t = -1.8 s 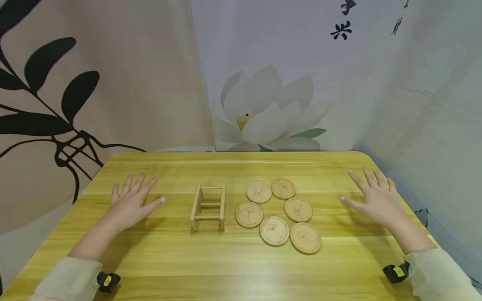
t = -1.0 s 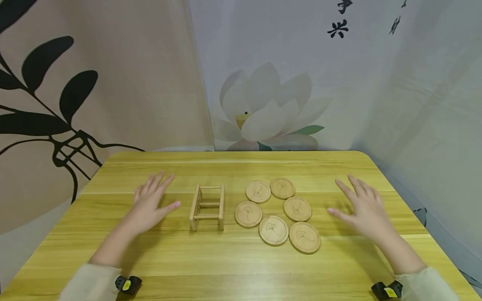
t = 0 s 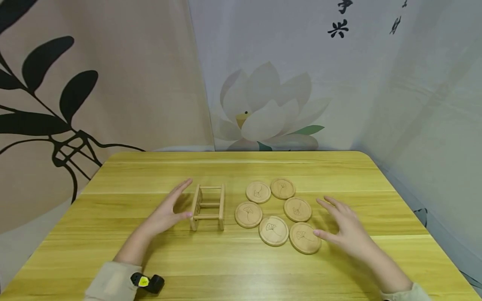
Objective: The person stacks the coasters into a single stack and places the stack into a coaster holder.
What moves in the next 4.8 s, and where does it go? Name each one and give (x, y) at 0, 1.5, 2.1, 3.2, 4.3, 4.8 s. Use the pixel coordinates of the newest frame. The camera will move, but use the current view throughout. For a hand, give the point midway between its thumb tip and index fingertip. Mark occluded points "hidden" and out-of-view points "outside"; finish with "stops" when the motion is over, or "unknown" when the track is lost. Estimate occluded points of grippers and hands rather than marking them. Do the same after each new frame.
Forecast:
round wooden coaster: (305, 238) (305, 238) (305, 237) (305, 234) (284, 230) (277, 228)
right hand: (311, 214) (299, 238) (298, 238) (298, 235) (278, 230) (271, 229)

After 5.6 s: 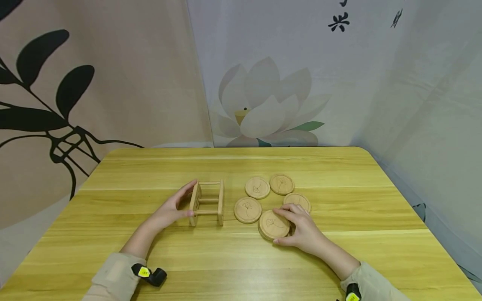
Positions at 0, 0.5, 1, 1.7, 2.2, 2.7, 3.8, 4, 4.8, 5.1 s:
right hand: (268, 226) (267, 226) (267, 226) (260, 217) (250, 210) (244, 209) (239, 210) stops

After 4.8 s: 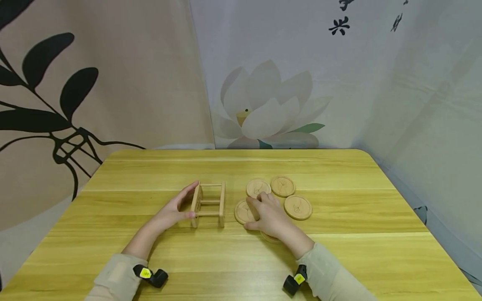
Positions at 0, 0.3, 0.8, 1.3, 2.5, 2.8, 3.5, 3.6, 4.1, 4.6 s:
round wooden coaster: (247, 212) (246, 211) (248, 207) (249, 207) (271, 214) (275, 216) (278, 223) stops
right hand: (240, 212) (240, 211) (241, 207) (243, 208) (264, 214) (268, 216) (272, 223) (272, 224) stops

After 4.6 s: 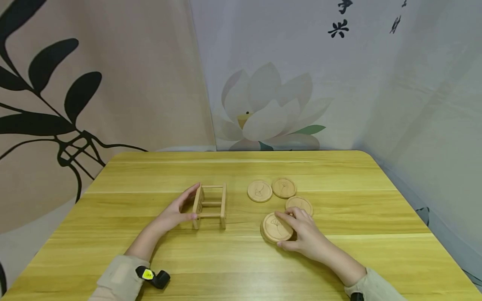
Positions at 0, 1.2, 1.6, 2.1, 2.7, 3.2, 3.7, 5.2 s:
right hand: (271, 228) (288, 213) (294, 210) (297, 208) (294, 208) stops

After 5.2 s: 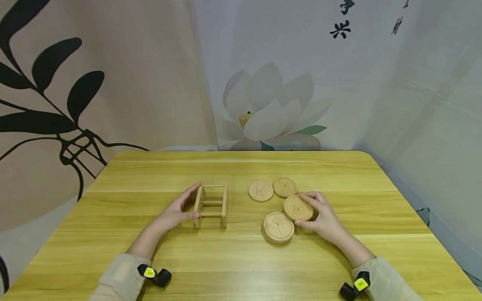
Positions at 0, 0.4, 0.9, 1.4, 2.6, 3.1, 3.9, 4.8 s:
round wooden coaster: (298, 208) (294, 212) (288, 217) (284, 221) (280, 223) stops
right hand: (292, 208) (288, 212) (281, 218) (278, 221) (274, 224) (275, 226) (285, 211) (291, 197)

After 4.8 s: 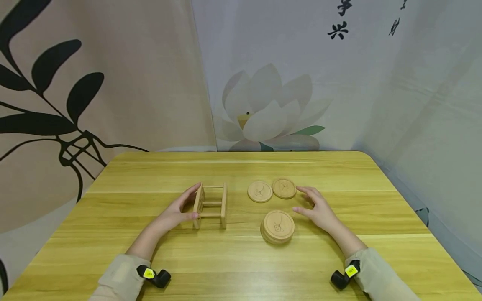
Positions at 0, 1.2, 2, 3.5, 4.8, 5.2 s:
right hand: (290, 197) (282, 188) (280, 188) (283, 186) (282, 192) (281, 196)

